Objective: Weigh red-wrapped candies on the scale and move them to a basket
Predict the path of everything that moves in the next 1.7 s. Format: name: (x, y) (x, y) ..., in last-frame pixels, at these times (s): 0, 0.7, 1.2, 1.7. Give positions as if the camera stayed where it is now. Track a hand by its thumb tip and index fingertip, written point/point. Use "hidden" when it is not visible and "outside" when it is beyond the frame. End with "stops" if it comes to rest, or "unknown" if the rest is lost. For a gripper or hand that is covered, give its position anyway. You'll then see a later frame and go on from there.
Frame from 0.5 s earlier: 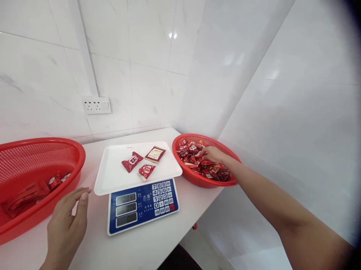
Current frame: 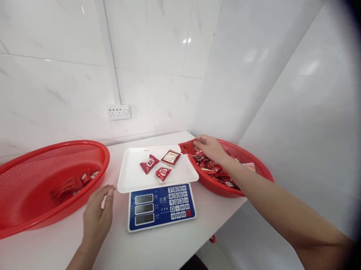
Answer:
red and yellow candy packet: (187, 147) (159, 159) stops
right hand: (195, 142)/(193, 143) (209, 170)/(204, 168) unknown

